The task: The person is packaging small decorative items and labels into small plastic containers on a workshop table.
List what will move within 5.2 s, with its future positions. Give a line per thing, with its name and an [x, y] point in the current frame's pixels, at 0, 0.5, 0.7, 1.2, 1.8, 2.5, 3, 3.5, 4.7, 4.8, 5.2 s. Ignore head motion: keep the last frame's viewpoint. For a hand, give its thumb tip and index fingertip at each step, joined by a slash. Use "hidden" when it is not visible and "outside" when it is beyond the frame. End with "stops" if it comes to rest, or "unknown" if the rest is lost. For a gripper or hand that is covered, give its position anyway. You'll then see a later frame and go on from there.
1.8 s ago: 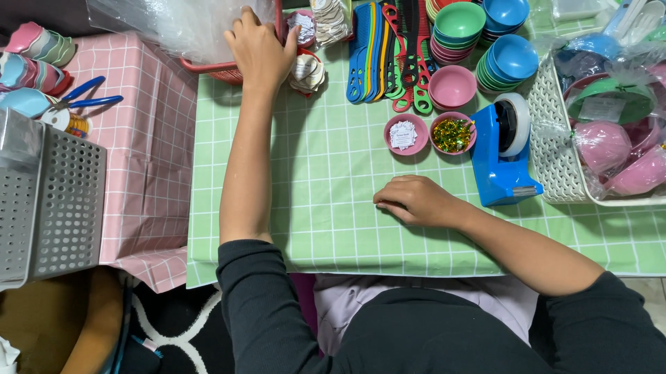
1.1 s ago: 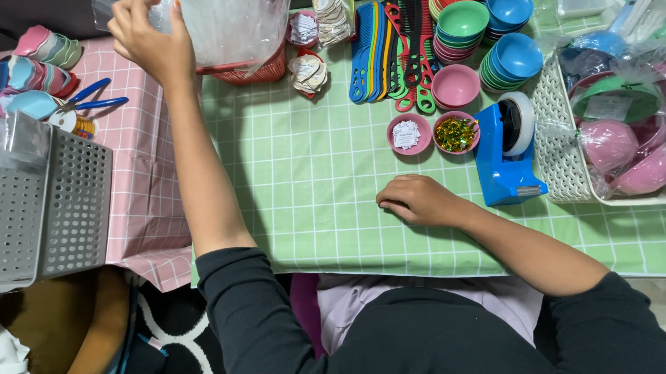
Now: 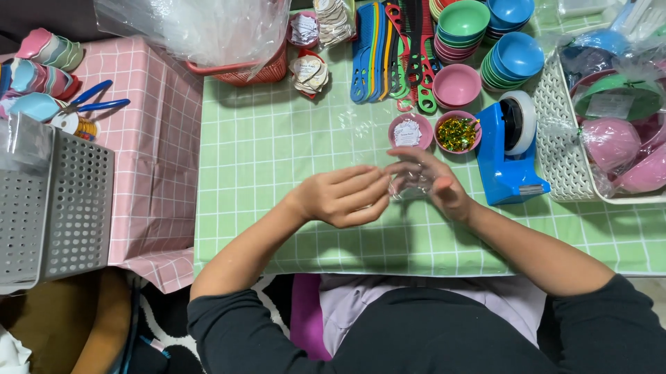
small clear plastic bag: [387, 158] [391, 196] [374, 194] [370, 208] [370, 208] [372, 183] [379, 175] [407, 193] [337, 167] [335, 169] [333, 172]
small pink bowl: [457, 84] [457, 84] [457, 84] [457, 84] [457, 84] [457, 84] [457, 84] [457, 84] [445, 84] stops
large pack of clear plastic bags: [203, 29] [203, 29] [203, 29] [202, 17] [187, 18] [199, 35] stops
left hand: [383, 187]/[387, 193] [405, 221]/[410, 212] [347, 123]/[334, 100] [266, 26]/[274, 32] [283, 50]/[275, 60] [316, 62]/[296, 50] [378, 150]/[372, 128] [391, 186]/[397, 170] [313, 130]/[320, 112] stops
right hand: [437, 184]/[390, 155] [392, 183]/[384, 163] [395, 183]/[384, 171] [388, 195]/[376, 193] [389, 194]/[375, 192] [404, 170]/[391, 157] [406, 168]/[401, 144] [438, 143]/[433, 119] [432, 112]/[450, 69] [428, 115]/[449, 71] [439, 114]/[453, 70]

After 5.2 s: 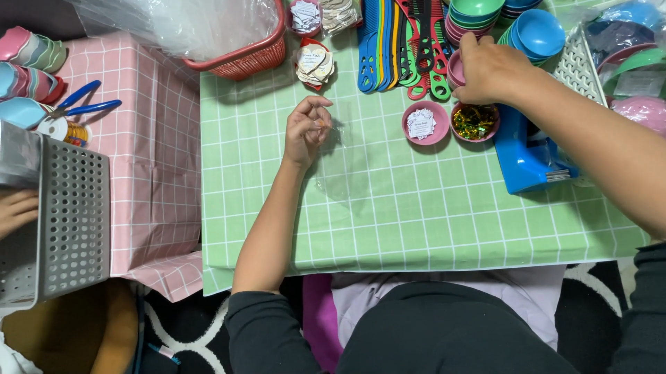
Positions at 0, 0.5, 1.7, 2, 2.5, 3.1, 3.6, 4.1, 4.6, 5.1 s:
small clear plastic bag: [346, 166] [341, 163] [370, 167] [386, 181] [409, 202] [418, 208] [408, 198] [398, 196] [402, 194] [408, 184]
small pink bowl: [458, 69] [388, 87] [431, 190] [439, 182] [452, 184] [452, 184] [452, 184] [444, 183] [461, 139] [414, 118]
left hand: [321, 124]/[328, 105] [320, 125]/[325, 105] [352, 118]/[351, 118] [377, 118]/[377, 112] [411, 149]/[413, 147] [404, 159]/[403, 166] [401, 164]/[400, 166] [384, 148]/[382, 153] [388, 156]/[387, 160] [392, 153]/[393, 154]
right hand: [453, 99]/[466, 51] [387, 118]/[378, 63] [433, 223]/[413, 178] [441, 222]/[423, 165] [427, 158]/[427, 145] [426, 162]/[430, 170] [432, 155]/[427, 160] [441, 170]/[436, 157] [486, 123]/[490, 121] [440, 113]/[444, 118]

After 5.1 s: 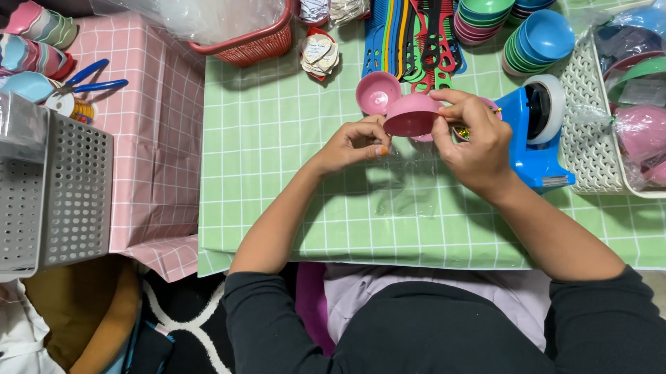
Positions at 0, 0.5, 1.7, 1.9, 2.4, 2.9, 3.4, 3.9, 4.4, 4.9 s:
small clear plastic bag: [404, 182] [406, 185] [397, 170] [395, 172] [400, 171] [404, 170] [402, 170] [398, 172] [389, 162] [390, 159]
small pink bowl: [413, 115] [425, 108] [411, 122] [410, 124] [405, 122] [406, 133] [400, 145] [395, 160] [389, 150] [391, 152]
left hand: [389, 149]/[390, 150] [394, 157]/[396, 158] [389, 130]/[387, 99] [389, 128]/[388, 92] [379, 118]/[384, 94] [384, 125]/[392, 103] [381, 124]/[380, 123] [382, 122]/[380, 121] [377, 118]/[376, 119] [388, 127]/[387, 128]
right hand: [440, 112]/[443, 116] [452, 100]/[458, 106] [431, 110]/[425, 102] [429, 110]/[423, 101] [423, 125]/[417, 97] [426, 122]/[416, 108] [417, 128]/[415, 125] [422, 119]/[420, 124] [423, 129]/[422, 114] [430, 95]/[432, 94]

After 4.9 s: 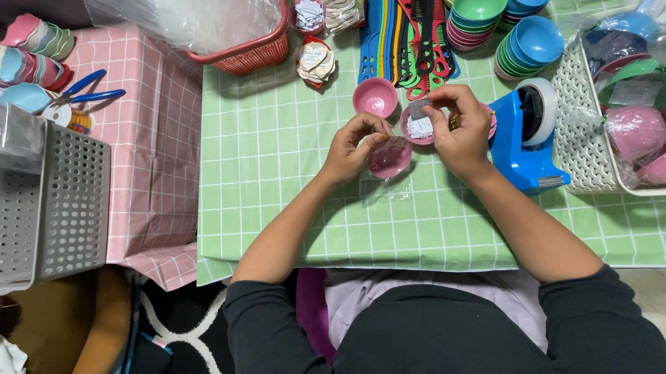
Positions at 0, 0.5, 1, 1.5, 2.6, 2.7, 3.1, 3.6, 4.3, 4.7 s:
small clear plastic bag: [388, 164] [387, 167] [385, 167] [382, 168] [397, 168] [397, 171] [391, 176] [399, 167] [393, 141] [402, 144]
small pink bowl: [389, 157] [389, 160] [388, 161] [386, 163] [400, 164] [399, 168] [391, 177] [398, 170] [395, 149] [405, 152]
small white paper label: [419, 109] [399, 130] [393, 137] [393, 150] [399, 167] [399, 172] [390, 182] [395, 175] [396, 151] [409, 157]
left hand: [385, 133]/[384, 134] [382, 130]/[382, 130] [381, 129]/[382, 129] [376, 127]/[377, 126] [393, 141]/[383, 101] [392, 140]/[383, 102] [391, 142]/[382, 104] [387, 136]/[401, 121] [378, 132]/[375, 104] [366, 127]/[357, 83]
right hand: [426, 101]/[428, 100] [394, 136]/[397, 124] [396, 131]/[393, 128] [391, 132]/[388, 124] [405, 136]/[410, 132] [404, 136]/[410, 134] [402, 138]/[413, 138] [428, 120]/[431, 120] [443, 114]/[473, 66] [406, 144]/[415, 90]

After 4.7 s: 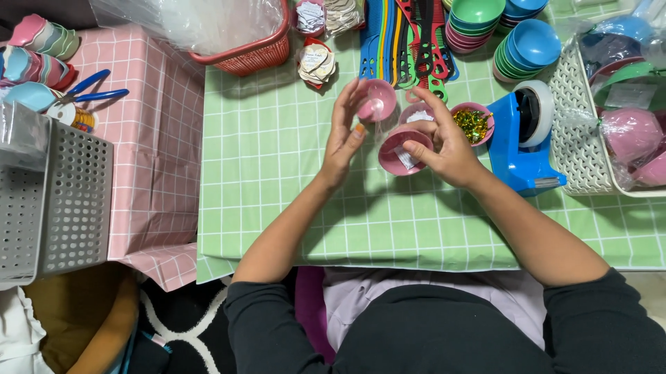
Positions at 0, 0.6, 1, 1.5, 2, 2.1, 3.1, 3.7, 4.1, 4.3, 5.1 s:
small clear plastic bag: [401, 143] [407, 133] [410, 136] [411, 139] [407, 140] [407, 140] [414, 165] [409, 170] [408, 167] [410, 155] [416, 166]
small pink bowl: [404, 152] [411, 145] [411, 143] [410, 146] [409, 148] [409, 148] [414, 170] [410, 180] [409, 179] [408, 164] [417, 174]
small white paper label: [407, 157] [411, 150] [413, 147] [411, 151] [409, 152] [408, 152] [420, 174] [416, 185] [414, 184] [415, 168] hidden
left hand: [365, 127]/[357, 83] [365, 87]/[372, 84] [404, 116]/[417, 102] [401, 119]/[409, 114] [389, 112]/[389, 91] [405, 122]/[399, 95] [411, 133]/[411, 130] [408, 128]/[400, 105] [406, 127]/[396, 98] [412, 129]/[403, 117] [412, 134]/[411, 126]
right hand: [404, 144]/[414, 91] [412, 139]/[417, 94] [419, 133]/[420, 101] [428, 118]/[411, 108] [426, 118]/[405, 114] [425, 117]/[404, 113] [421, 130]/[411, 142] [407, 149]/[410, 160] [405, 147]/[409, 158] [417, 130]/[408, 140] [411, 143]/[420, 153]

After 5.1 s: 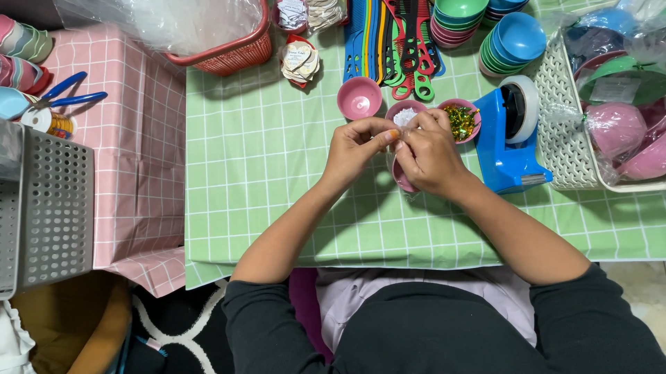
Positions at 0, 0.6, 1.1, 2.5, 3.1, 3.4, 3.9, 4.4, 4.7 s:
small white paper label: hidden hidden [413, 183] [396, 176] [400, 177] [401, 175] [404, 175] stops
gold twist tie: hidden hidden hidden hidden hidden hidden [449, 109] [404, 132] [401, 134]
left hand: [397, 134]/[397, 125] [402, 141]/[391, 111] [405, 144]/[411, 135] [391, 144]/[407, 140] [393, 144]/[411, 137] [394, 142]/[411, 137] [394, 137]/[407, 133] [393, 133]/[404, 130] [393, 131]/[402, 125]
right hand: [398, 142]/[407, 152] [389, 153]/[399, 161] [406, 136]/[383, 119] [474, 127]/[456, 121] [480, 125]/[458, 113] [482, 124]/[456, 113] [469, 107]/[450, 104] [409, 125]/[406, 135] [412, 125]/[406, 135]

